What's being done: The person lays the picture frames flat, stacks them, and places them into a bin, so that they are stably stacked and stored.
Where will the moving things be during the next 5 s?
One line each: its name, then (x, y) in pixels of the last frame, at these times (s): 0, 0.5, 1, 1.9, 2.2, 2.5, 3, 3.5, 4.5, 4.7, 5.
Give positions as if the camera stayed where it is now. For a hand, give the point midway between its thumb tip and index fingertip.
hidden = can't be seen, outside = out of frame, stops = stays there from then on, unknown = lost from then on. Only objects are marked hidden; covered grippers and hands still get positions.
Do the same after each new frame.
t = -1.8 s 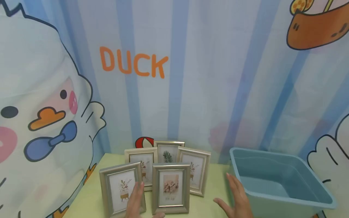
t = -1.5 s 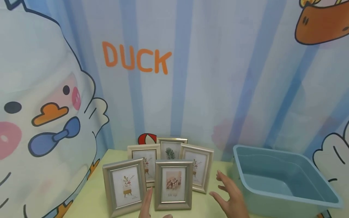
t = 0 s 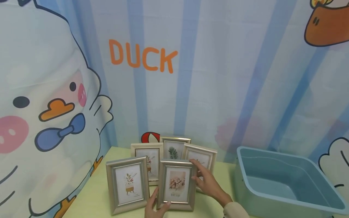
silver picture frame with pink flower photo: (177, 185) (177, 180) (178, 179) (185, 190) (187, 194) (189, 198) (191, 202) (189, 208) (189, 206) (190, 204) (191, 203)
right hand: (189, 164) (195, 163) (198, 165) (204, 177) (203, 176) (203, 184) (204, 194) unknown

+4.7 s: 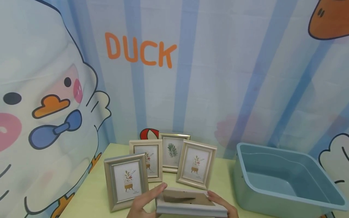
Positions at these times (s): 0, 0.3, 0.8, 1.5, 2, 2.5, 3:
left hand: (163, 191) (164, 194) (167, 191) (164, 182) (161, 181) (159, 182) (157, 176)
right hand: (206, 198) (208, 197) (206, 192) (211, 185) (210, 184) (209, 192) (213, 191)

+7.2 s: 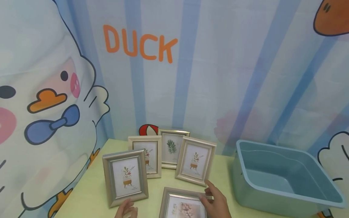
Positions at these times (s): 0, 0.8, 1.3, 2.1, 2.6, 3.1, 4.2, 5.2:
silver picture frame with potted plant print: (126, 177) (126, 177) (126, 178) (128, 179) (130, 174) (134, 172) (154, 183) (167, 192)
left hand: (137, 194) (114, 190) (115, 191) (114, 194) (129, 202) (115, 186) (130, 187) (141, 189)
right hand: (199, 181) (147, 155) (142, 154) (145, 156) (152, 156) (159, 156) (176, 171) (184, 177)

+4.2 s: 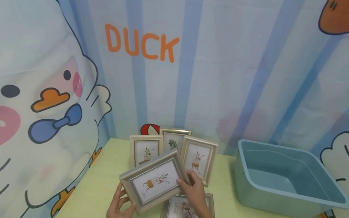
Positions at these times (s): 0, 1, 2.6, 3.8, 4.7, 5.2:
silver picture frame with potted plant print: (155, 182) (168, 191) (177, 203) (185, 188) (182, 190) (179, 194)
left hand: (132, 186) (142, 188) unknown
right hand: (178, 170) (185, 177) (191, 190) (204, 186) (203, 182) (205, 180)

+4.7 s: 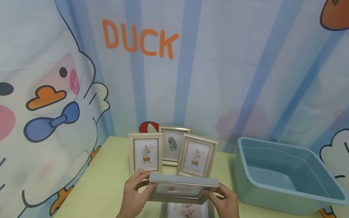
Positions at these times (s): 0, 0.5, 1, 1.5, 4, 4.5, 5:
silver picture frame with potted plant print: (182, 188) (178, 192) (178, 193) (178, 194) (188, 203) stops
left hand: (157, 173) (155, 170) (155, 171) (154, 168) (165, 190) stops

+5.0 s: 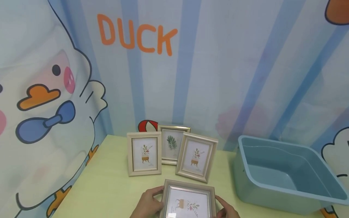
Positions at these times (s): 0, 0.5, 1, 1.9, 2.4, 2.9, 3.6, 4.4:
cream picture frame with potted plant print: (196, 157) (196, 157) (196, 157) (196, 157) (196, 158) (196, 158) (202, 154) (205, 148)
left hand: (164, 190) (164, 190) (164, 190) (173, 158) (176, 158) (177, 159) (182, 157) (176, 157)

